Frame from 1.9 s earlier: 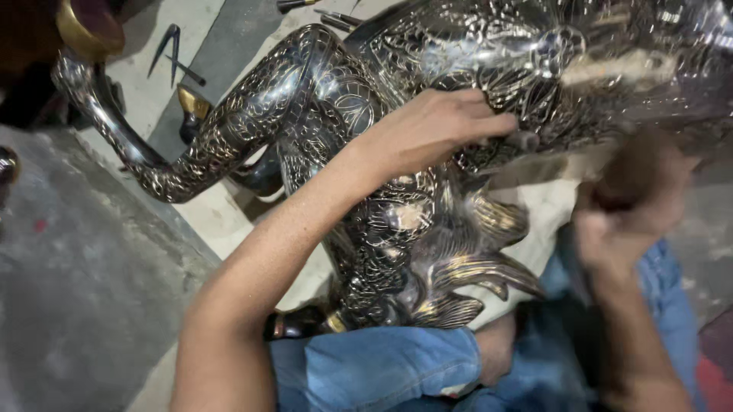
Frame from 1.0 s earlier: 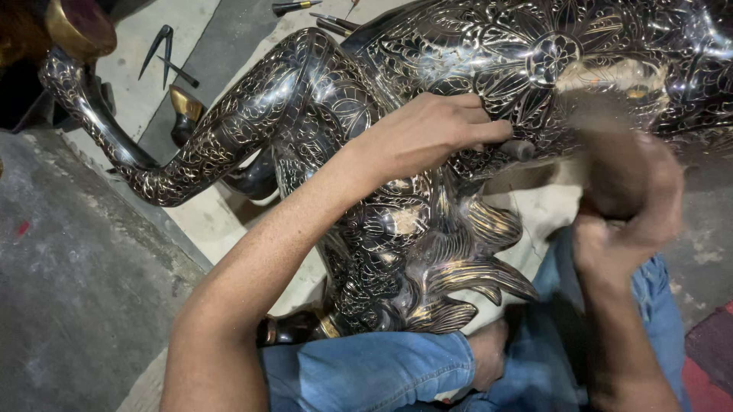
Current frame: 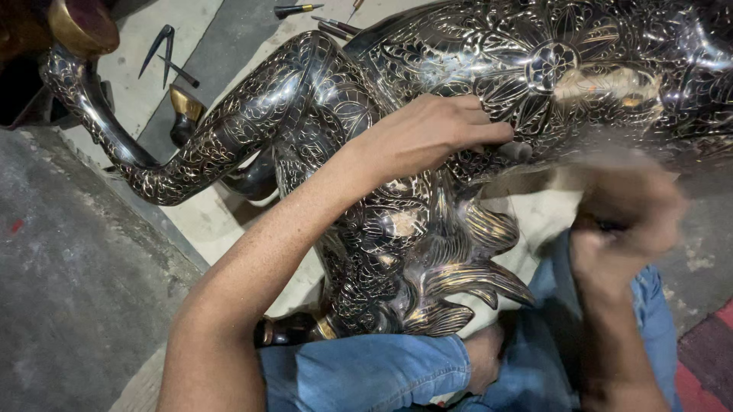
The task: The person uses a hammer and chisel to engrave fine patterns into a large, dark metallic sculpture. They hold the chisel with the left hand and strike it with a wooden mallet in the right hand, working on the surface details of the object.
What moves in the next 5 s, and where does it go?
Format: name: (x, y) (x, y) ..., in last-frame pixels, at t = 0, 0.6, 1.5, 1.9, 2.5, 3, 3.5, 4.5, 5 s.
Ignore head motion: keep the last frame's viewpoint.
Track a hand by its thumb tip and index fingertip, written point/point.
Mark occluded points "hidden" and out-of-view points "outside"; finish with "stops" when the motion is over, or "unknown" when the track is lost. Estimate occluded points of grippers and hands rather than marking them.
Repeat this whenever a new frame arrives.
wooden mallet stick: (613, 177) (588, 165) (625, 143) (678, 178) (651, 138) (563, 143) (580, 142) (659, 150) (601, 134)
small steel engraving chisel: (510, 149) (509, 147) (520, 137) (520, 142) (518, 140) (505, 139) (513, 138) (514, 140) (510, 96)
left hand: (456, 119)/(507, 128) (455, 131)/(500, 129) (477, 119)/(525, 126) (479, 123)/(520, 128) (476, 120)/(522, 125) (483, 111)/(519, 124) (484, 116)/(520, 123) (472, 118)/(509, 125) (493, 111)/(517, 99)
right hand: (592, 196)/(650, 150) (586, 208)/(623, 154) (554, 205)/(618, 178) (576, 201)/(638, 181) (584, 191)/(673, 164) (591, 200)/(644, 147) (583, 198)/(661, 157) (596, 202)/(650, 156) (577, 197)/(635, 144)

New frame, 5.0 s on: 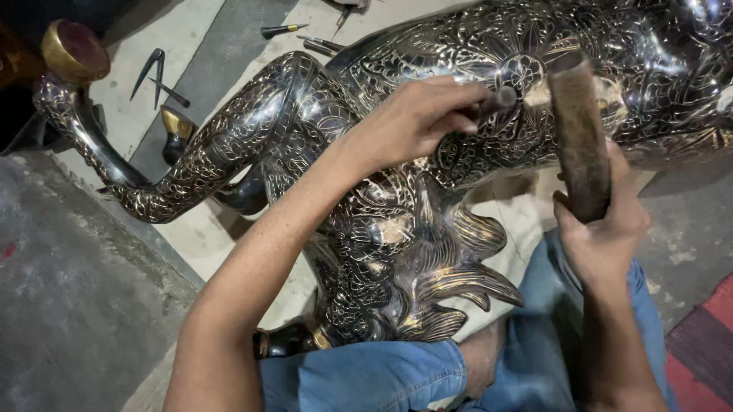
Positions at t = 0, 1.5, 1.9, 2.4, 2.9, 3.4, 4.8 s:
wooden mallet stick: (578, 137) (566, 153) (617, 182) (569, 163) (601, 150) (607, 170) (628, 193)
small steel engraving chisel: (490, 104) (496, 137) (508, 144) (486, 136) (508, 138) (510, 137) (497, 173)
left hand: (475, 119)/(496, 107) (468, 115)/(519, 125) (469, 125)/(505, 127) (475, 123)/(506, 128) (470, 120)/(509, 125) (475, 131)/(504, 125) (457, 165)/(490, 160)
right hand: (561, 198)/(610, 145) (583, 207)/(622, 165) (581, 189)/(656, 143) (598, 203)/(631, 149) (594, 205)/(634, 147) (597, 200)/(655, 144) (538, 241)/(571, 235)

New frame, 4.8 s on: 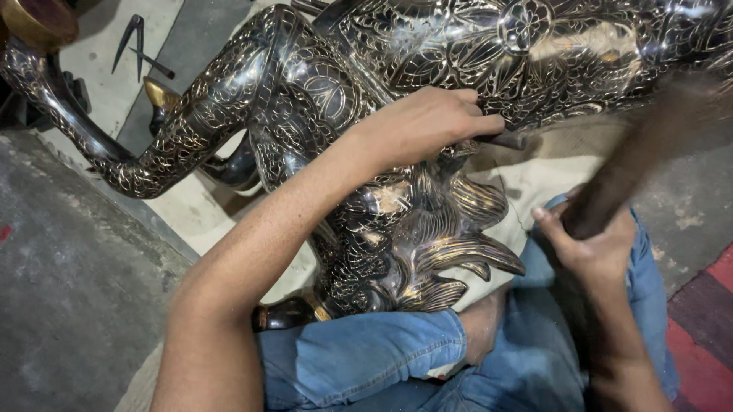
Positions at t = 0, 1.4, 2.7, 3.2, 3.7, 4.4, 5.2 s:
wooden mallet stick: (636, 158) (534, 140) (526, 143) (566, 146) (642, 159) (574, 161) (610, 142)
small steel engraving chisel: (499, 140) (493, 141) (482, 140) (498, 144) stops
left hand: (457, 133)/(492, 126) (468, 128)/(497, 130) (476, 128)/(487, 129) (464, 130)/(489, 127) (452, 130)/(485, 132) stops
right hand: (541, 211)/(575, 203) (545, 184)/(579, 169) (548, 180)/(568, 161) (545, 175)/(568, 162) (538, 180)/(560, 174) (544, 171)/(565, 172) (538, 179)/(565, 164)

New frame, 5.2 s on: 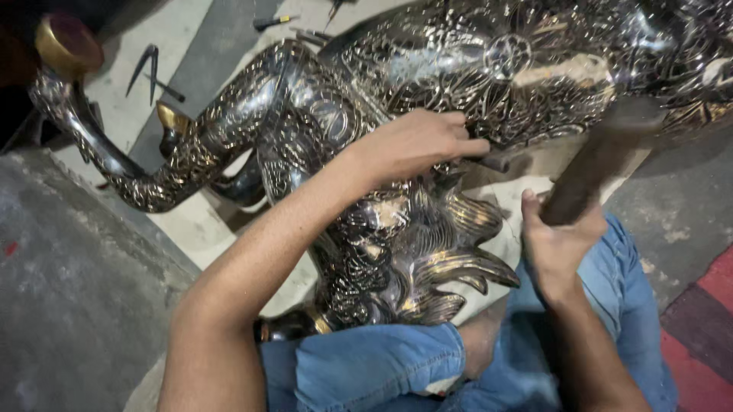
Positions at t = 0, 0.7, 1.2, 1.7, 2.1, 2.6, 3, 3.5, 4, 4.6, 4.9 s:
wooden mallet stick: (596, 160) (558, 169) (579, 157) (605, 165) (569, 166) (546, 171) (533, 163) (585, 172) (566, 162) (575, 148) (597, 165)
small steel engraving chisel: (488, 160) (485, 162) (479, 87) (495, 153) (495, 155) (493, 157) (485, 153) (494, 155) (495, 153) stops
left hand: (449, 146)/(482, 147) (446, 147)/(479, 147) (471, 129)/(474, 112) (450, 147)/(488, 138) (455, 135)/(496, 136) (457, 144)/(496, 140) (462, 136)/(499, 140) (458, 137)/(489, 139) (463, 137)/(496, 136) (461, 140)/(491, 136) (457, 135)/(493, 135)
right hand: (530, 195)/(555, 181) (529, 193)/(548, 177) (504, 216)/(520, 189) (512, 210)/(533, 194) (545, 195)/(576, 185) (544, 197)/(572, 179) (543, 202)/(567, 173) (546, 192)/(575, 169) (544, 194)/(578, 157) (543, 187)/(574, 157) (539, 185)/(569, 154)

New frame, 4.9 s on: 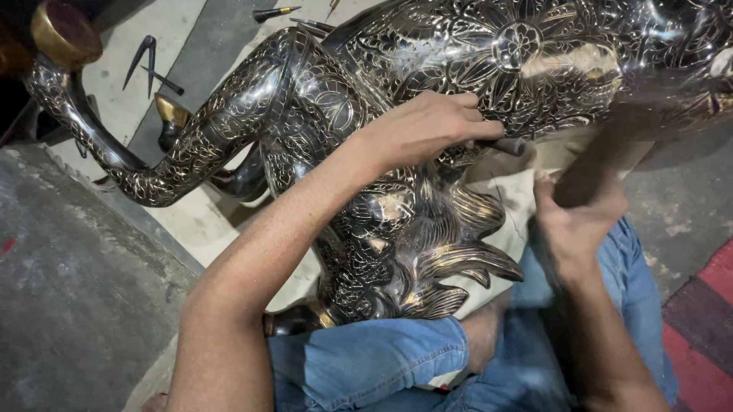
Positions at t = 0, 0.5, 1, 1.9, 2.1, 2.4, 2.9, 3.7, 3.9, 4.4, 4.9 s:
wooden mallet stick: (601, 158) (541, 142) (594, 153) (606, 141) (603, 157) (641, 147) (538, 139) (652, 144) (659, 162) (573, 155) (554, 132)
small steel engraving chisel: (502, 144) (492, 142) (504, 144) (502, 141) (503, 141) (504, 139) (487, 134) (503, 137) (504, 136) (503, 136) (498, 137)
left hand: (460, 128)/(496, 127) (467, 121)/(499, 126) (465, 127)/(494, 124) (456, 128)/(492, 128) (462, 119)/(494, 122) (460, 121)/(495, 122) (463, 115)/(486, 124) (460, 120)/(494, 121) (475, 129)/(494, 124) (462, 123)/(495, 119) (454, 122)/(492, 119)
right hand: (542, 178)/(573, 147) (550, 180)/(568, 151) (552, 175)/(582, 147) (550, 177)/(580, 162) (553, 178)/(585, 152) (548, 174)/(577, 149) (554, 176)/(574, 153) (552, 166)/(576, 153) (565, 166)/(592, 138) (549, 165)/(575, 145) (548, 171)/(567, 144)

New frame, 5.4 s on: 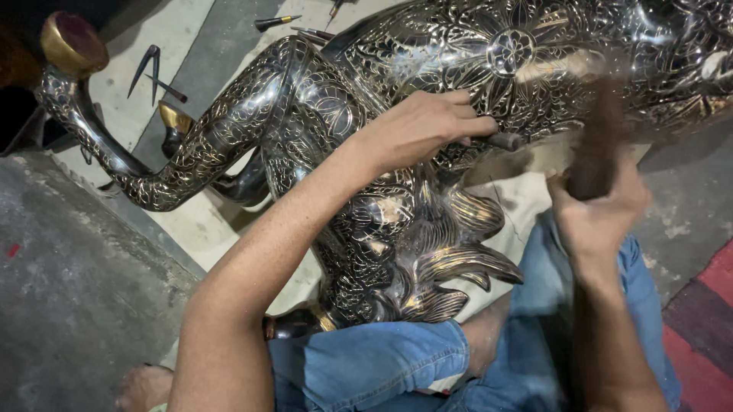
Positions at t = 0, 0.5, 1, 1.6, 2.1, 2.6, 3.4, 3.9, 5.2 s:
wooden mallet stick: (598, 135) (636, 134) (528, 135) (521, 144) (522, 152) (616, 137) (600, 147) (557, 142) (586, 145)
small steel engraving chisel: (499, 140) (496, 139) (481, 136) hidden hidden (501, 137) stops
right hand: (555, 173)/(581, 148) (546, 170)/(568, 151) (549, 178)/(567, 155) (545, 179)/(567, 141) (547, 186)/(568, 152) (530, 182)/(551, 170) (544, 185)/(592, 153) (547, 200)/(600, 163) (544, 189)/(596, 152)

